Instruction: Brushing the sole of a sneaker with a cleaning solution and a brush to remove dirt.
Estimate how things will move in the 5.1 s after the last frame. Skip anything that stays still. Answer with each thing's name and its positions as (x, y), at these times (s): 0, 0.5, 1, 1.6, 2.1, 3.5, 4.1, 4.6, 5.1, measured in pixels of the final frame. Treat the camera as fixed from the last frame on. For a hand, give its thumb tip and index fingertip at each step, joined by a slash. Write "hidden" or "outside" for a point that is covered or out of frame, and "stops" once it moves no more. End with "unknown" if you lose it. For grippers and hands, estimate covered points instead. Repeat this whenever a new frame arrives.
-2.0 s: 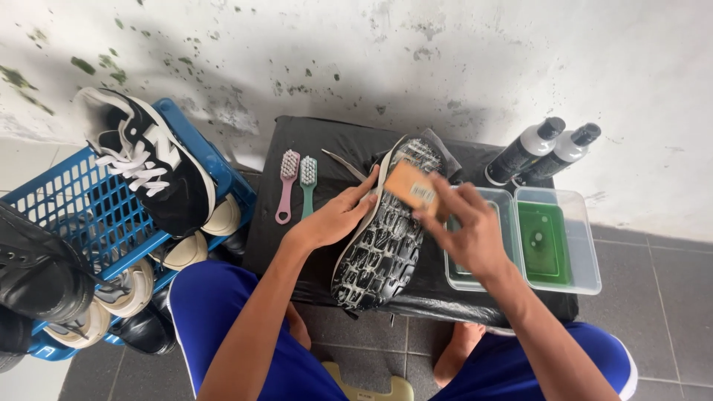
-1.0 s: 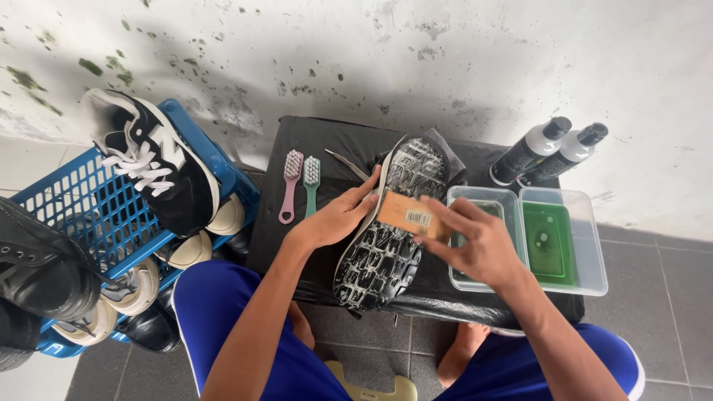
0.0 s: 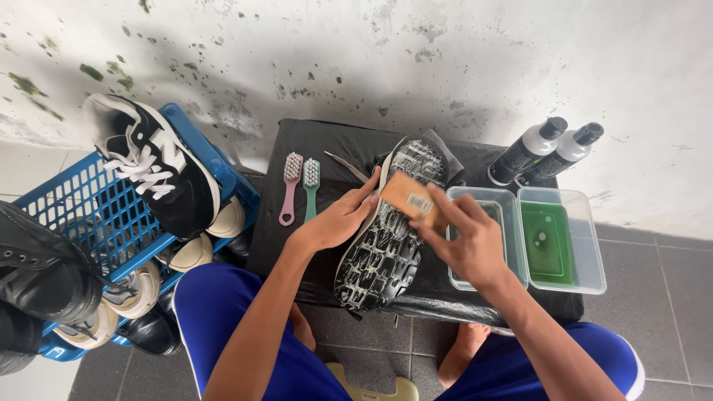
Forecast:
wooden scrub brush: (413, 200) (412, 203) (438, 185) (445, 192) (423, 225) (403, 242) (398, 253) (402, 241) (397, 244)
right hand: (417, 226)/(429, 191) (412, 228)/(427, 191) (442, 211)/(455, 173) (458, 218)/(459, 188) (434, 249)/(433, 218) (413, 267)/(413, 233) (406, 277)/(405, 247) (411, 263)/(412, 234) (406, 268)/(406, 234)

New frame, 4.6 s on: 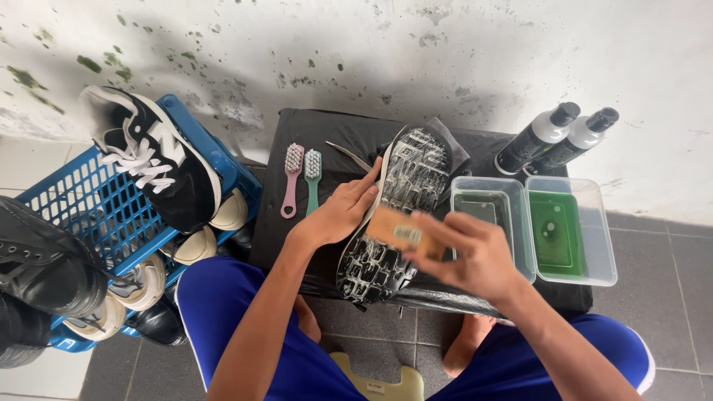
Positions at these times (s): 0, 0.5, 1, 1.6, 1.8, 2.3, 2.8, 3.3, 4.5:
black sneaker with white trim: (393, 215) (392, 213) (394, 215) (394, 215) (393, 214) (394, 214) (394, 215) (394, 214) (380, 201)
wooden scrub brush: (404, 233) (400, 236) (410, 243) (407, 232) (403, 231) (403, 237) (417, 226) (423, 227) (434, 206)
left hand: (376, 189)/(382, 160) (376, 186)/(380, 160) (377, 187)/(381, 160) (376, 187)/(380, 159) (377, 189)/(381, 161) (376, 188)/(380, 158) (378, 181)/(378, 155) (384, 165)/(383, 173) (350, 151)/(361, 156)
right hand: (414, 255)/(415, 226) (409, 260)/(409, 226) (418, 266)/(417, 233) (411, 256)/(413, 223) (410, 254)/(411, 222) (411, 261)/(413, 229) (423, 249)/(424, 214) (431, 249)/(430, 210) (437, 229)/(444, 193)

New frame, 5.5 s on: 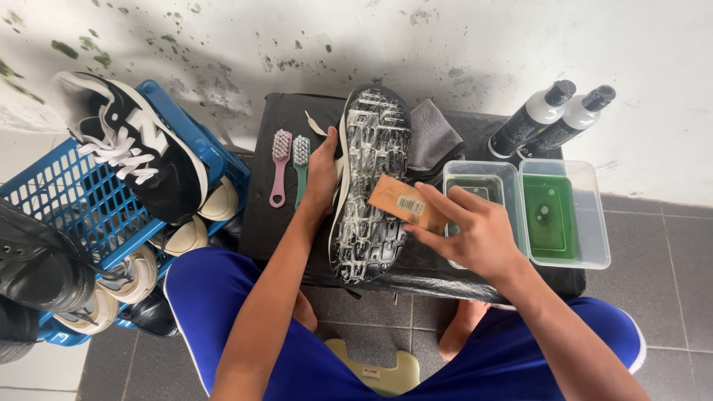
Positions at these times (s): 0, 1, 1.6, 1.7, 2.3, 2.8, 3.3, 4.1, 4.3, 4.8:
black sneaker with white trim: (370, 185) (372, 186) (366, 183) (367, 183) (361, 176) stops
wooden scrub brush: (407, 204) (407, 211) (412, 231) (423, 210) (566, 182) (561, 196) (572, 188) (407, 243) (405, 220) (404, 230)
left hand: (330, 131)/(340, 130) (332, 131)/(349, 132) (334, 127)/(340, 130) (333, 124)/(338, 128) (314, 128)/(327, 126) (317, 127)/(325, 129) (320, 127)/(348, 125) (312, 126)/(321, 130) (318, 128)/(317, 166) (315, 127)/(343, 128)
right hand: (415, 225)/(419, 189) (412, 235)/(415, 199) (425, 253)/(416, 219) (433, 234)/(430, 199) (552, 191)/(575, 172) (547, 194)/(572, 194) (552, 191)/(579, 197) (390, 276)/(407, 218) (390, 248)/(411, 197) (382, 264)/(407, 206)

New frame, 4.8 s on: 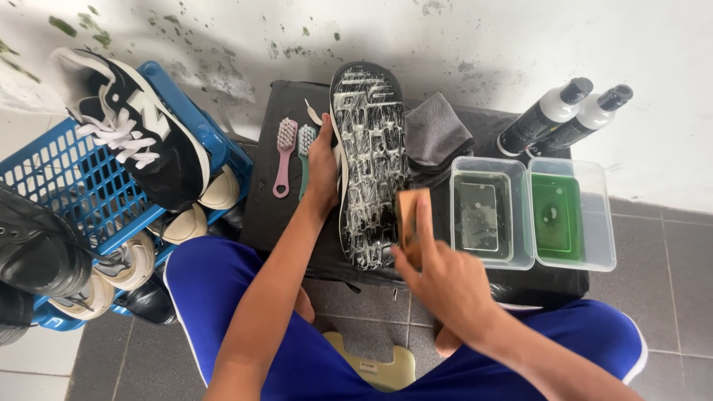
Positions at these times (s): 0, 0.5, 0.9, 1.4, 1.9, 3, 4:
black sneaker with white trim: (370, 166) (372, 168) (375, 168) (373, 171) (379, 162) (393, 153) (377, 140)
wooden scrub brush: (414, 225) (399, 239) (384, 246) (407, 209) (407, 212) (418, 202) (417, 191)
left hand: (327, 116)/(354, 118) (331, 120)/(335, 143) (333, 123)/(338, 124) (338, 117)/(341, 112) (342, 126)/(342, 123) (359, 126)/(378, 126) (359, 117)/(394, 119)
right hand: (390, 258)/(418, 201) (382, 272)/(396, 218) (372, 277)/(376, 232) (399, 241)/(405, 197) (400, 240)/(401, 196) (414, 227)/(414, 191) (418, 221)/(420, 184)

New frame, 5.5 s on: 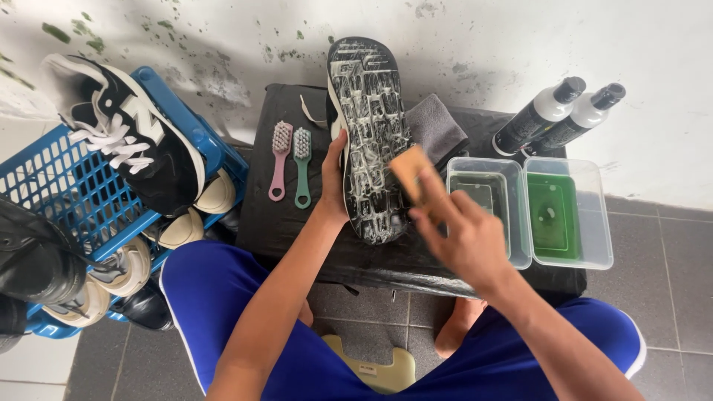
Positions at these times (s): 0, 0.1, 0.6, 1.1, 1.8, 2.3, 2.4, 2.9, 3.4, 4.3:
wooden scrub brush: (418, 180) (427, 175) (400, 199) (439, 170) (436, 171) (425, 181) (412, 188) (438, 171) (432, 177) (426, 184)
left hand: (351, 124)/(392, 124) (356, 124)/(397, 125) (357, 125)/(390, 128) (367, 127)/(387, 125) (374, 137)/(385, 127) (366, 135)/(379, 133) (373, 130)/(382, 126) (366, 134)/(387, 130) (359, 131)/(390, 134) (358, 134)/(362, 140)
right hand: (415, 211)/(420, 177) (420, 207)/(426, 171) (400, 231)/(400, 195) (432, 196)/(441, 161) (429, 199)/(437, 165) (417, 216)/(425, 178) (411, 219)/(415, 184) (431, 199)/(439, 164) (421, 208)/(431, 172) (423, 206)/(430, 175)

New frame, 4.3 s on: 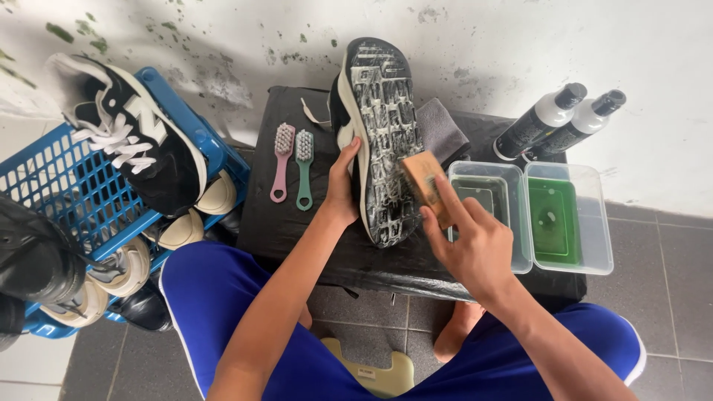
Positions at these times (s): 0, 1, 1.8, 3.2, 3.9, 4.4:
black sneaker with white trim: (378, 141) (375, 145) (381, 145) (377, 145) (382, 149) (393, 150)
wooden scrub brush: (429, 187) (400, 198) (404, 193) (424, 190) (419, 208) (439, 198)
left hand: (361, 138)/(365, 144) (359, 134)/(378, 132) (369, 131)/(386, 136) (354, 133)/(377, 123) (368, 144)/(339, 126) (380, 136)/(345, 124)
right hand: (426, 210)/(433, 179) (405, 233)/(406, 200) (407, 228)/(408, 197) (422, 222)/(428, 192) (420, 234)/(420, 204) (431, 223)/(443, 191)

